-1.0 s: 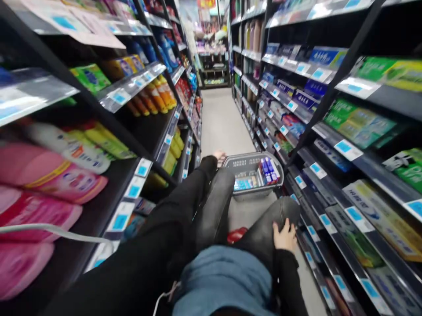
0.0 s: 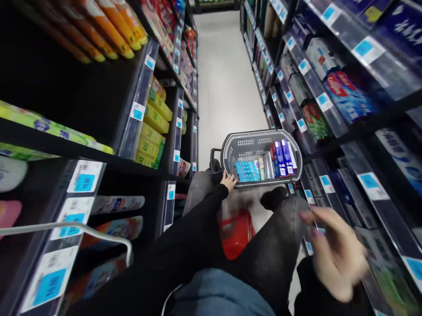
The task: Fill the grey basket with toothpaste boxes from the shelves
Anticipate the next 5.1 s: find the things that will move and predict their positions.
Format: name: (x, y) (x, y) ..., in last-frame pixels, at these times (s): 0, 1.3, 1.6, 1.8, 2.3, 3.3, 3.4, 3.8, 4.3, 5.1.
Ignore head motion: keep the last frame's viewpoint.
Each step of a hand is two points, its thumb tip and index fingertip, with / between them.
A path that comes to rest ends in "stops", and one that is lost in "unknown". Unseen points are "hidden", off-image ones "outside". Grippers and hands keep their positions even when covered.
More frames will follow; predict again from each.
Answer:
grey shopping basket: (261, 159) (260, 169) stops
light blue toothpaste box: hidden hidden hidden hidden (245, 173) (240, 171) (240, 171) (246, 163) (245, 167) (242, 169)
left hand: (234, 181)/(236, 181) (248, 185)/(247, 176) (254, 183)/(252, 180) (253, 184)/(251, 180) (241, 181)/(238, 173) (236, 178)/(234, 178) (236, 178)/(234, 179) (241, 171)/(239, 169) (241, 175)/(241, 170) (238, 177)/(239, 172)
right hand: (297, 211)/(291, 199) (259, 184)/(262, 186) (250, 183)/(252, 184) (251, 182)/(253, 183) (252, 180)/(255, 180) stops

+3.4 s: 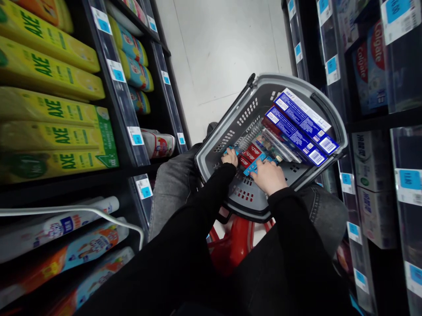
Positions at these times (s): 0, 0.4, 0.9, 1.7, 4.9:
light blue toothpaste box: (233, 153) (241, 140) (243, 142) (238, 147) (225, 192)
left hand: (233, 153)/(232, 153) (239, 143)/(236, 139) (241, 147)/(241, 139) (236, 151)/(238, 142) unknown
right hand: (252, 172)/(258, 166) (252, 173)/(257, 166) (253, 172)/(258, 165) (253, 171)/(258, 165) (265, 239)/(252, 233)

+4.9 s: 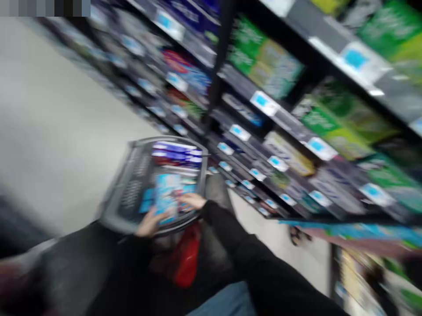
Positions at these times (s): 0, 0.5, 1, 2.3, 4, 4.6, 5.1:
light blue toothpaste box: (167, 197) (173, 201) (175, 199) hidden hidden (149, 201) (149, 201)
right hand: (174, 195)/(170, 205) (171, 219)/(171, 210) (174, 194)/(171, 200) (174, 173)/(174, 174) (175, 176)/(176, 178) stops

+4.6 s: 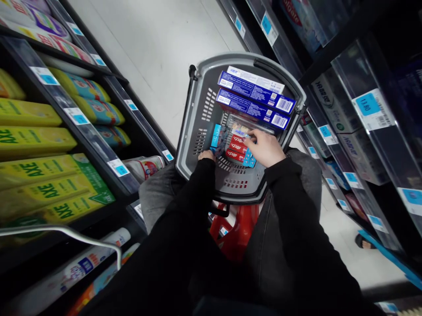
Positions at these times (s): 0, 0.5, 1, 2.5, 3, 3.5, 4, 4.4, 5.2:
light blue toothpaste box: hidden hidden hidden hidden hidden (232, 161) (225, 186) (239, 206) (247, 207)
right hand: (246, 140)/(246, 137) (245, 141)/(245, 139) (244, 142)/(245, 140) (249, 121)/(246, 127) (244, 129)/(244, 132) (246, 131)/(247, 132) (236, 170)/(232, 164) (243, 184)/(237, 172) (246, 190)/(236, 172)

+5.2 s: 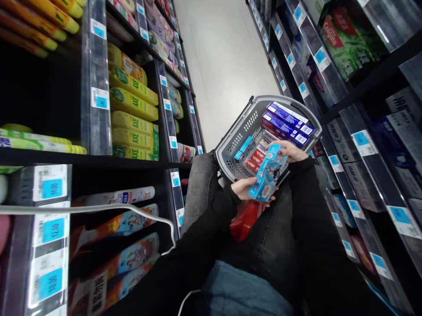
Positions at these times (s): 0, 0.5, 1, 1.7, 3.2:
light blue toothpaste box: (269, 172) (258, 148) (253, 155) (255, 152) (252, 141)
left hand: (258, 176)/(273, 180) (236, 145)/(250, 154) (243, 167)/(239, 153) (244, 164)/(239, 147) (232, 126)/(239, 135)
right hand: (275, 154)/(267, 152) (277, 144)/(270, 135) (267, 143)/(260, 146) (268, 146)/(267, 134) (265, 147)/(265, 136)

